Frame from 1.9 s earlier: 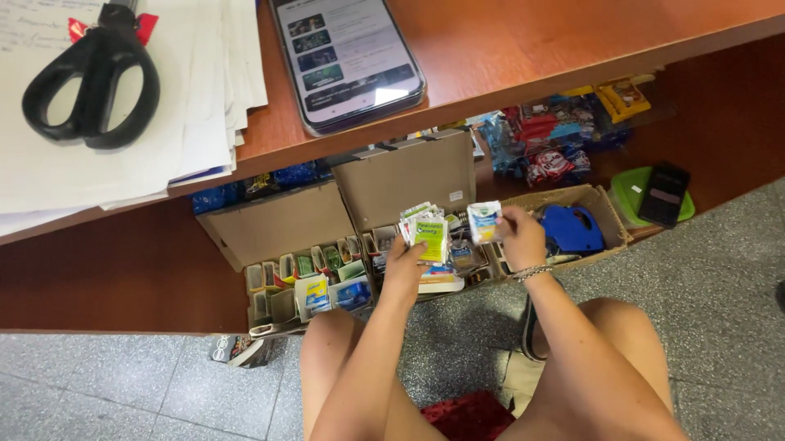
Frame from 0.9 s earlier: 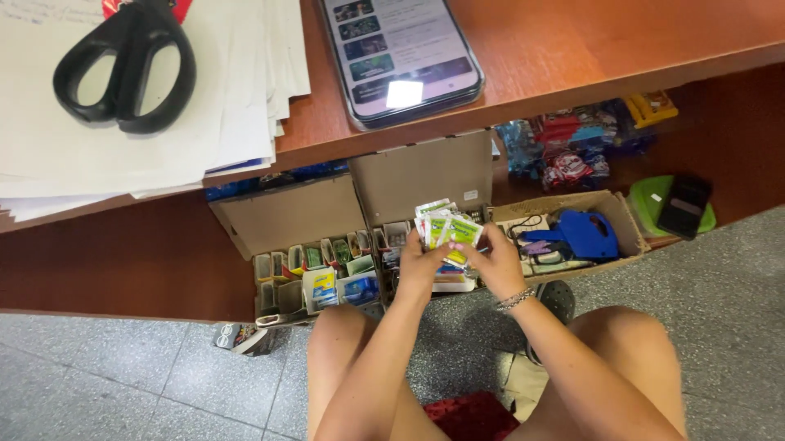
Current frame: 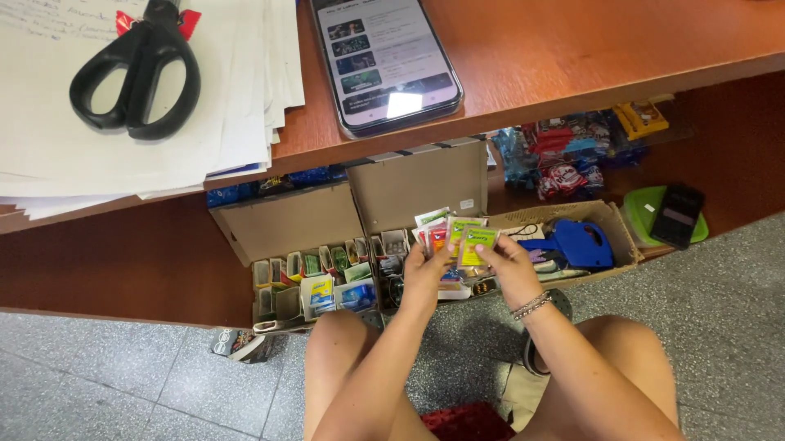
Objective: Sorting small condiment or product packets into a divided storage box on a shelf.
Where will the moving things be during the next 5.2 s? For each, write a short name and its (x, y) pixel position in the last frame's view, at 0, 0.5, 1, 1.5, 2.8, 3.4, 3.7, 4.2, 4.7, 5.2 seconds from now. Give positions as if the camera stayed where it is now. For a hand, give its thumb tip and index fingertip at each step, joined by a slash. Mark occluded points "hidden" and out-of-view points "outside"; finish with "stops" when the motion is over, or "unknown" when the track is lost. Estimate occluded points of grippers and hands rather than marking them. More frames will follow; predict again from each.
stack of red-orange packets: (435, 234) (386, 224) (361, 224) (383, 228) (458, 240) (456, 232) (443, 230) (450, 233) (455, 238) (445, 227)
green packets: (476, 245) (478, 248) (402, 281) (394, 290) stops
left hand: (458, 245)/(444, 235) (385, 229)/(379, 222) (358, 228)/(352, 222) (378, 228)/(375, 224) (462, 255)/(454, 241) (447, 242)/(448, 238) (438, 241)/(428, 233) (445, 242)/(429, 236) (454, 251)/(438, 240) (436, 239)/(434, 233)
right hand: (477, 247)/(478, 238) (475, 248)/(482, 244) (408, 282)/(415, 278) (422, 274)/(429, 278) (467, 260)/(478, 239) (483, 243)/(478, 250) (500, 236)/(504, 231) (487, 242)/(492, 239) (472, 251)/(485, 232) (507, 230)/(510, 226)

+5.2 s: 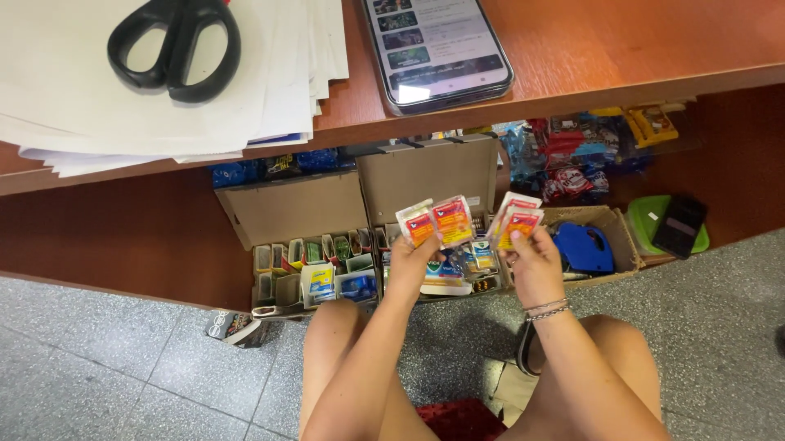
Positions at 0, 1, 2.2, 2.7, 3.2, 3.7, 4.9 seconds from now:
stack of red-orange packets: (451, 223) (468, 237) (453, 222) stops
left hand: (441, 234)/(439, 228) (462, 248)/(458, 237) (439, 234)/(437, 228) stops
right hand: (514, 229)/(516, 225) (488, 232)/(485, 235) (532, 226)/(521, 227) (525, 226)/(516, 228) (518, 229)/(518, 231) stops

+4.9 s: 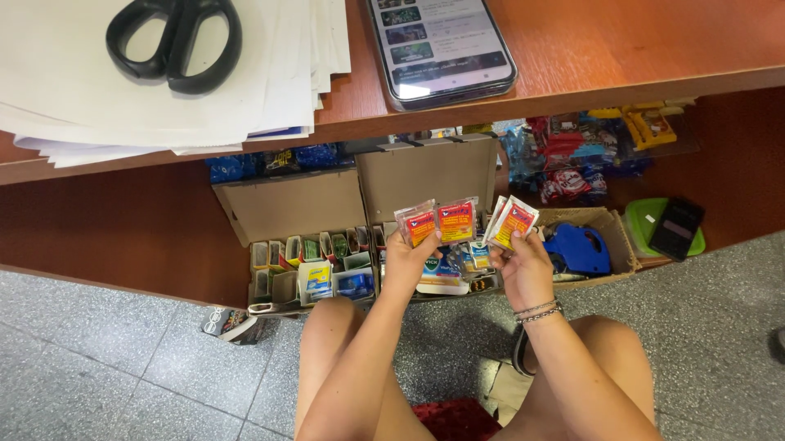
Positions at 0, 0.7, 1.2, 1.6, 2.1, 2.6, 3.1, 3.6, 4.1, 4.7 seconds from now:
stack of red-orange packets: (455, 222) (455, 221) (454, 221) (453, 221) (453, 221) (453, 220) (455, 222) (468, 236) (479, 234) (484, 240)
left hand: (439, 233)/(437, 228) (439, 233)/(435, 228) (439, 232)/(436, 227) (438, 233)/(435, 227) (437, 232)/(435, 227) (437, 233)/(435, 228) (439, 233)/(436, 230) (463, 246)/(459, 239) (457, 240)/(448, 229) (450, 239)/(448, 234)
right hand: (515, 230)/(512, 231) (512, 230)/(508, 233) (510, 230)/(505, 231) (508, 230)/(505, 230) (510, 229)/(505, 231) (518, 227)/(511, 234) (508, 229)/(506, 239) (492, 236)/(489, 246) (493, 236)/(491, 242) (491, 240)/(492, 237)

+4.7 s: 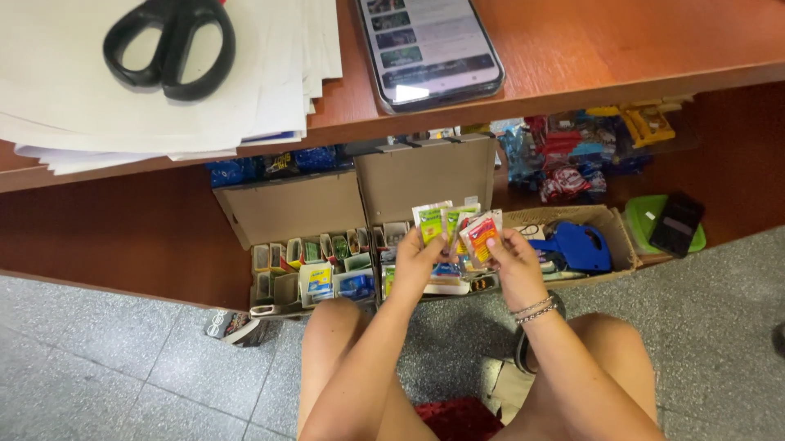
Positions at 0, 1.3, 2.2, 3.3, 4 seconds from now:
stack of red-orange packets: (482, 239) (513, 227) (461, 239) (445, 236) (470, 233)
green packets: (442, 224) (397, 275) stops
left hand: (447, 238)/(445, 233) (384, 278)/(375, 269) (468, 252)/(459, 236) (467, 257)/(467, 234) (477, 266)/(446, 203)
right hand: (488, 239)/(489, 236) (515, 225)/(517, 228) (464, 249)/(461, 248) (458, 261)/(454, 257) (481, 236)/(476, 241)

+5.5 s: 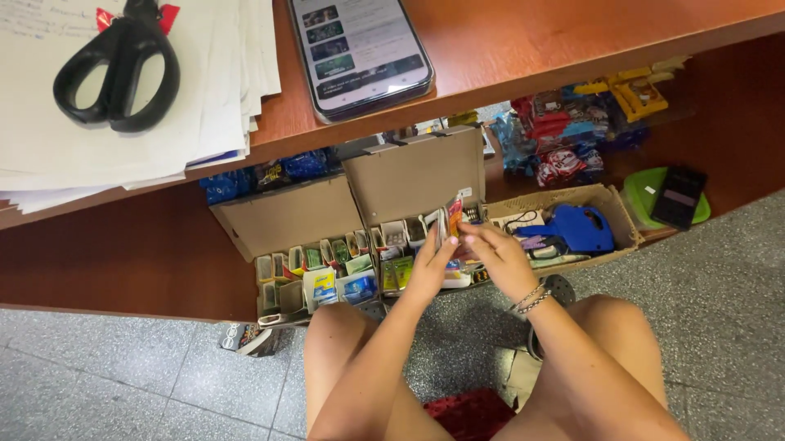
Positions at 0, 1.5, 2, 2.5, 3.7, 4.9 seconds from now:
stack of red-orange packets: (449, 223) (462, 254) (484, 226) (500, 217) (516, 209) (498, 214)
small white and blue sachet: hidden hidden hidden (475, 249) (398, 214) (390, 224)
left hand: (460, 236)/(448, 213) (451, 237)/(462, 248) (445, 242)/(437, 257) (457, 258)/(452, 267) (393, 224)/(386, 216) (378, 228)/(374, 220)
right hand: (470, 236)/(460, 223) (478, 235)/(476, 221) (502, 224)/(499, 220) (518, 214)/(518, 210) (535, 207)/(536, 204) (514, 212)/(516, 209)

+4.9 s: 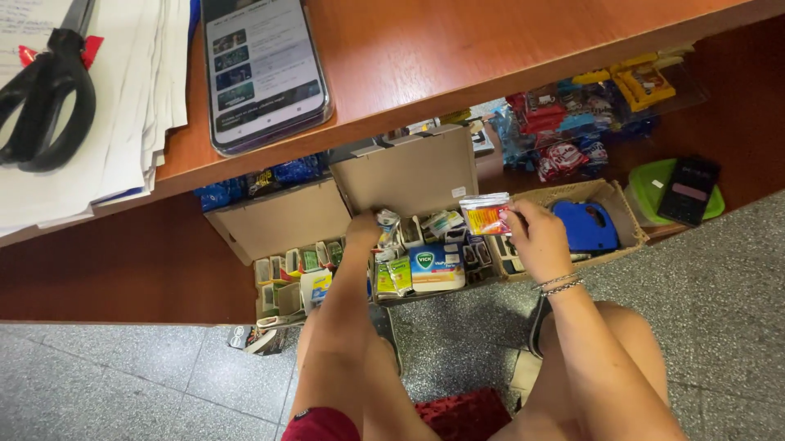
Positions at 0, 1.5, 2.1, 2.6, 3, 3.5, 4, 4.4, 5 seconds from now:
stack of red-orange packets: (487, 216) (481, 234) (483, 230) (481, 230) (482, 230) (481, 230) (483, 231) (474, 239) (459, 250)
blue and white Vick box: (435, 267) (435, 268) (427, 270) (424, 270) (425, 269) (425, 271) (433, 266) (420, 242) (410, 247)
left hand: (374, 228)/(371, 220) (422, 285)/(429, 266) (416, 278)/(425, 282) (418, 280)/(425, 279) (416, 281)/(424, 277) (406, 288)/(404, 292) (411, 271)/(415, 277) (409, 247)/(420, 234) (432, 270)/(433, 270)
right hand: (502, 213)/(506, 210) (497, 228)/(496, 224) (496, 226)/(498, 221) (494, 225)/(496, 220) (495, 225)/(496, 220) (495, 226)/(496, 221) (498, 227)/(498, 222) (485, 234)/(484, 231) (470, 246)/(475, 251)

